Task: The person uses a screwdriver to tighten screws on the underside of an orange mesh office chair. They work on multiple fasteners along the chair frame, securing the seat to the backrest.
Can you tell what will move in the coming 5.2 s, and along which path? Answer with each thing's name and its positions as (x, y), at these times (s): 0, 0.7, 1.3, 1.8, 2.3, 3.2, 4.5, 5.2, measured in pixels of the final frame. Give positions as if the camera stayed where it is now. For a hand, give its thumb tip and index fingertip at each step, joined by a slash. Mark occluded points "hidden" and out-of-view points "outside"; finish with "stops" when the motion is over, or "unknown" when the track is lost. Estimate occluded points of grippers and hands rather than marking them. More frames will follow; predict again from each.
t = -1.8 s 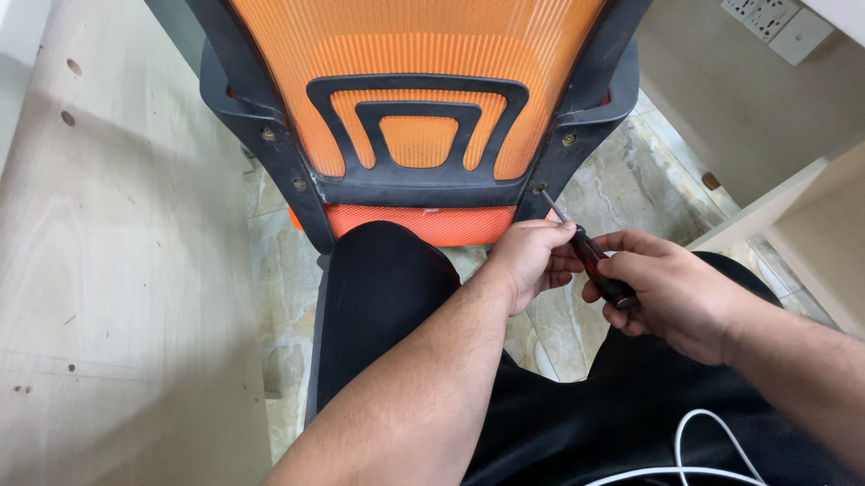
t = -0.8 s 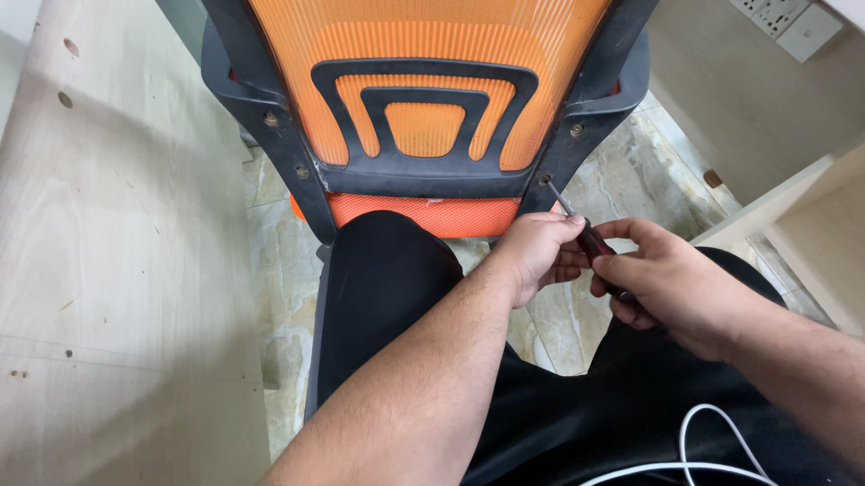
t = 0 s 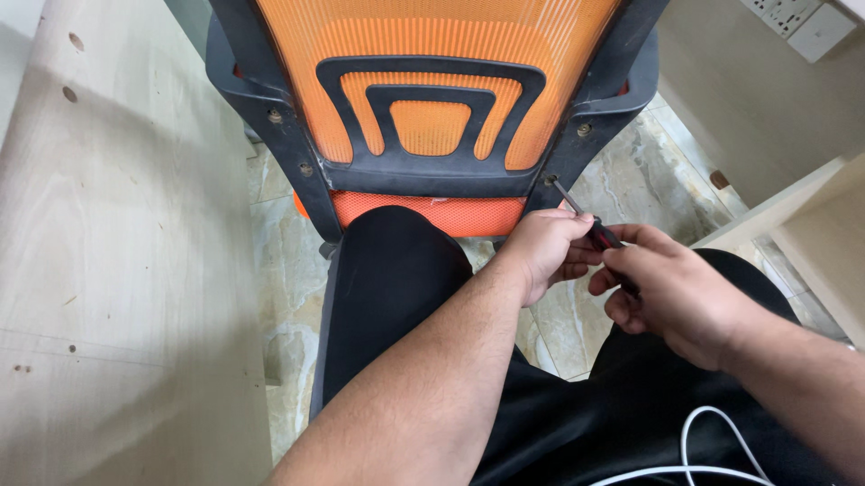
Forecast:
red and black screwdriver: (603, 239) (638, 212) (632, 205) (632, 212) (632, 215) (614, 217) (626, 201) (624, 209)
left hand: (591, 215)/(602, 233) (631, 182)/(634, 205) (631, 178)/(631, 207) (633, 181)/(634, 209) (637, 184)/(636, 212) (618, 176)/(629, 197) (636, 198)/(622, 203) (625, 189)/(627, 207)
right hand: (600, 248)/(582, 235) (658, 222)/(631, 206) (633, 230)/(630, 196) (653, 216)/(624, 212) (653, 218)/(625, 218) (640, 223)/(613, 221) (624, 230)/(629, 232) (643, 215)/(622, 216)

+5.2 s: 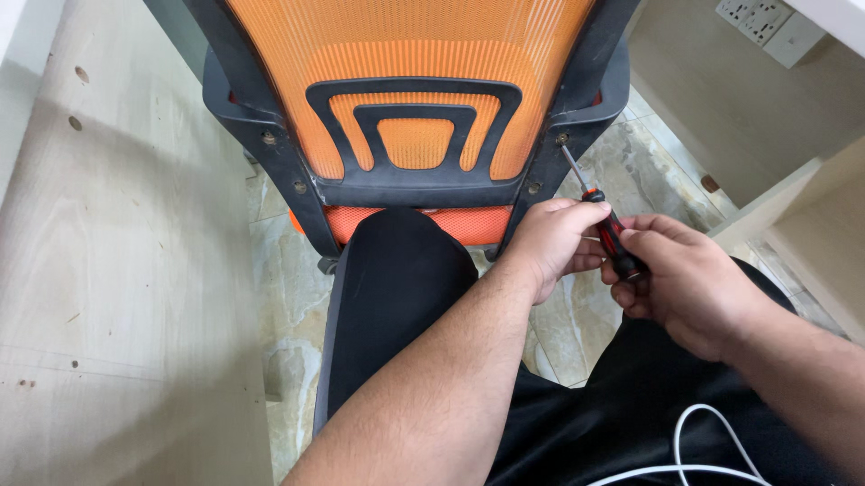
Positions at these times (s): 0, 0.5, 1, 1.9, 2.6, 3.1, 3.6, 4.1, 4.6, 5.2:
left hand: (605, 202)/(609, 219) (608, 200)/(611, 221) (611, 208)/(607, 226) (606, 211)/(599, 231) (605, 200)/(600, 228) (595, 225)/(602, 225) (589, 226)/(599, 223) (595, 228)/(594, 232) (596, 223)/(605, 230) (602, 233)/(610, 233)
right hand: (623, 227)/(605, 228) (609, 237)/(606, 224) (613, 261)/(623, 225) (608, 250)/(619, 220) (612, 228)/(595, 252) (623, 222)/(612, 248) (625, 222)/(607, 245) (620, 223)/(614, 254) (626, 223)/(611, 249) (626, 222)/(619, 253)

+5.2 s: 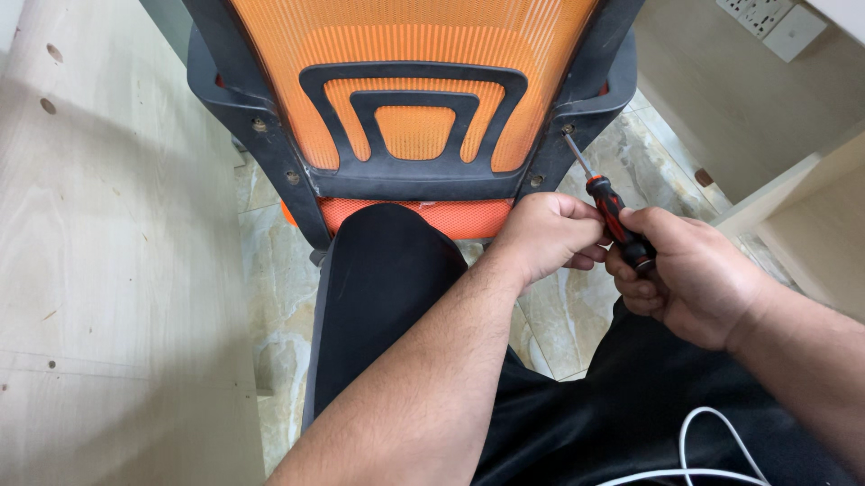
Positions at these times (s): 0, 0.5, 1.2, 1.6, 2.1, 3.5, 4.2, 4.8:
red and black screwdriver: (607, 203) (608, 202) (610, 202) (610, 202) (614, 199) (596, 211) stops
left hand: (603, 227)/(611, 227) (602, 233)/(609, 222) (600, 227)/(612, 222) (596, 220)/(610, 222) (599, 227)/(614, 217) (596, 196)/(601, 216) stops
right hand: (629, 215)/(620, 247) (630, 212)/(623, 241) (633, 211)/(622, 237) (635, 212)/(620, 238) (638, 208)/(628, 233) (611, 229)/(612, 233) (610, 235)/(580, 257) (611, 235)/(591, 254)

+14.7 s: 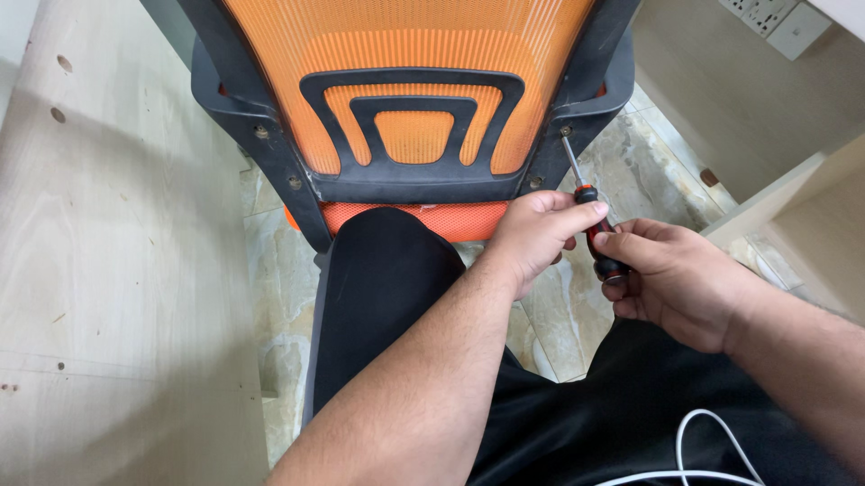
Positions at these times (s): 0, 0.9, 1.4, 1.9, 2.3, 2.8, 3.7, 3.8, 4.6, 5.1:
left hand: (601, 209)/(594, 216) (600, 211)/(593, 216) (597, 211)/(594, 216) (598, 210)/(595, 214) (593, 211)/(592, 215) (589, 209)/(593, 209) (587, 204)/(591, 199) stops

